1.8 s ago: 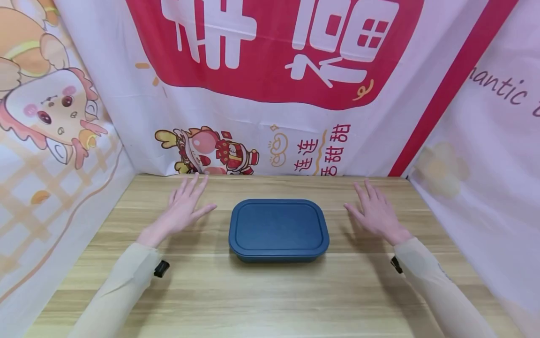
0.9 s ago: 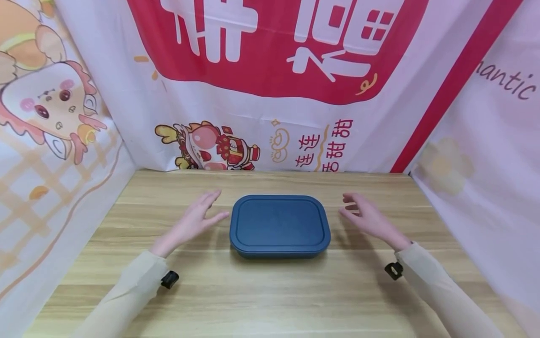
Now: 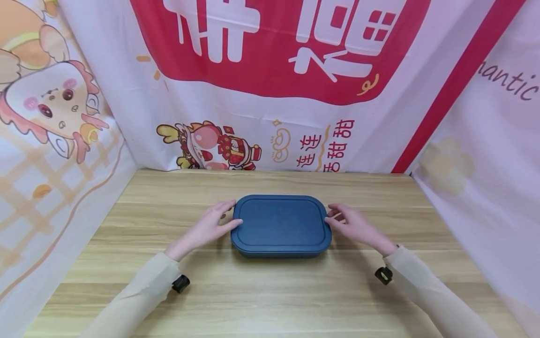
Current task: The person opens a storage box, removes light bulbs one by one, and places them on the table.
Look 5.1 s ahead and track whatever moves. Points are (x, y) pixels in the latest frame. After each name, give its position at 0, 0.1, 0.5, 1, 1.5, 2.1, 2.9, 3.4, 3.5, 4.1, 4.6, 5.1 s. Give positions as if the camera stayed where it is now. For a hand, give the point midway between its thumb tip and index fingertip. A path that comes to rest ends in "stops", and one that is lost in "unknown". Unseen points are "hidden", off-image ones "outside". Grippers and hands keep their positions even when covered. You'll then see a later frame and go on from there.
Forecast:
dark blue box lid: (281, 223) (281, 223) (281, 222) (281, 222) (282, 222) (282, 222) (280, 221) (274, 219) (273, 218) (255, 218) (239, 219) (225, 220)
left hand: (235, 210) (236, 210) (235, 211) (235, 211) (236, 211) (236, 211) (234, 208) (228, 207) (226, 207) (210, 205) (194, 205) (180, 207)
right hand: (323, 213) (322, 213) (319, 215) (319, 215) (318, 215) (318, 215) (318, 213) (313, 210) (311, 210) (296, 211) (282, 218) (267, 214)

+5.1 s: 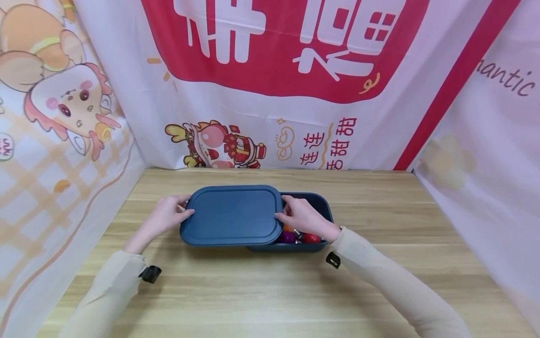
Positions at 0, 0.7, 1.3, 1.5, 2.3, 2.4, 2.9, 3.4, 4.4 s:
dark blue box lid: (233, 215) (205, 217) (181, 220) (175, 221) (167, 224) (167, 225) (168, 231) (167, 234) (168, 236)
left hand: (190, 202) (162, 206) (139, 207) (135, 208) (124, 219) (125, 219) (129, 219) (128, 222) (126, 228)
right hand: (273, 208) (245, 212) (222, 215) (218, 218) (209, 227) (209, 228) (209, 235) stops

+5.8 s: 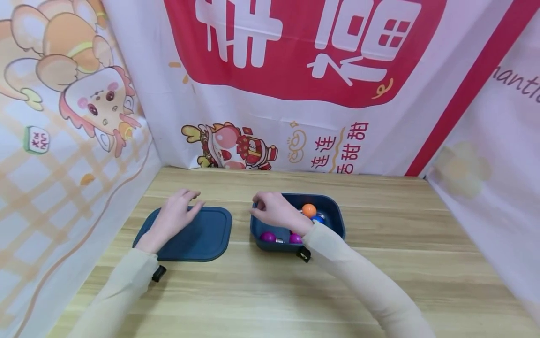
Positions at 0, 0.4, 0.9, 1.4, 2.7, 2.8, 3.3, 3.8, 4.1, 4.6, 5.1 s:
blue light bulb: (318, 220) (318, 220) (318, 220) (318, 220) (318, 220) (318, 220) (315, 222) (315, 221) (315, 215) (322, 202) (334, 197)
left hand: (199, 198) (226, 203) (246, 211) (253, 217) stops
right hand: (247, 207) (268, 207) (290, 210) (296, 218) (311, 222) (311, 222) (309, 223) (310, 221) (310, 216) (317, 204) (329, 199)

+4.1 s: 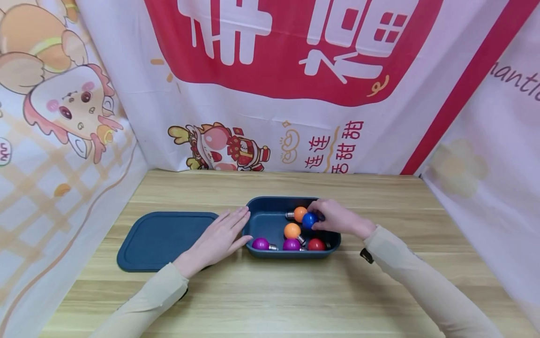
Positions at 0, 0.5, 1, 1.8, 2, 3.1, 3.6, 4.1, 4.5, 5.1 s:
blue light bulb: (310, 221) (316, 208) (329, 202) (350, 203) (352, 206) (360, 215) stops
right hand: (305, 220) (312, 208) (324, 202) (345, 205) (347, 207) (354, 213) (353, 214) (354, 214) stops

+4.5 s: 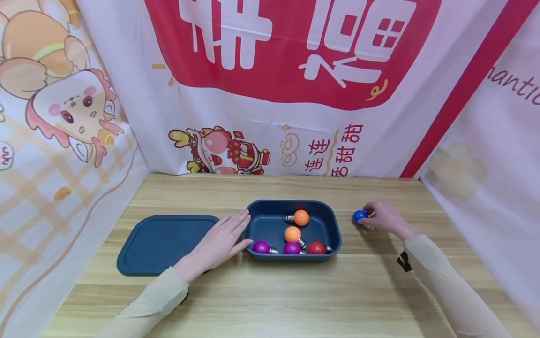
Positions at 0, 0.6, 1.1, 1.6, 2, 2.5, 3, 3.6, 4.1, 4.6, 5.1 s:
right hand: (355, 216) (357, 215) (359, 215) (360, 213) (362, 211) (361, 208) (353, 206) (335, 208) (316, 216) (300, 227) (294, 232)

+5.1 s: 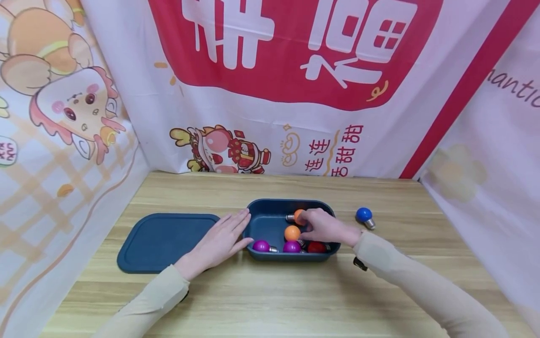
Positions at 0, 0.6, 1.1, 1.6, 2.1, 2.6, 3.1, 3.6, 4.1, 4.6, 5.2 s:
orange light bulb: (292, 234) (292, 234) (292, 234) (293, 234) (295, 232) (303, 223) (315, 212) (329, 204) (344, 198) (356, 199) (371, 202)
right hand: (294, 231) (289, 233) (287, 233) (288, 233) (290, 231) (298, 221) (310, 212) (324, 203) (338, 198) (351, 199) (365, 201)

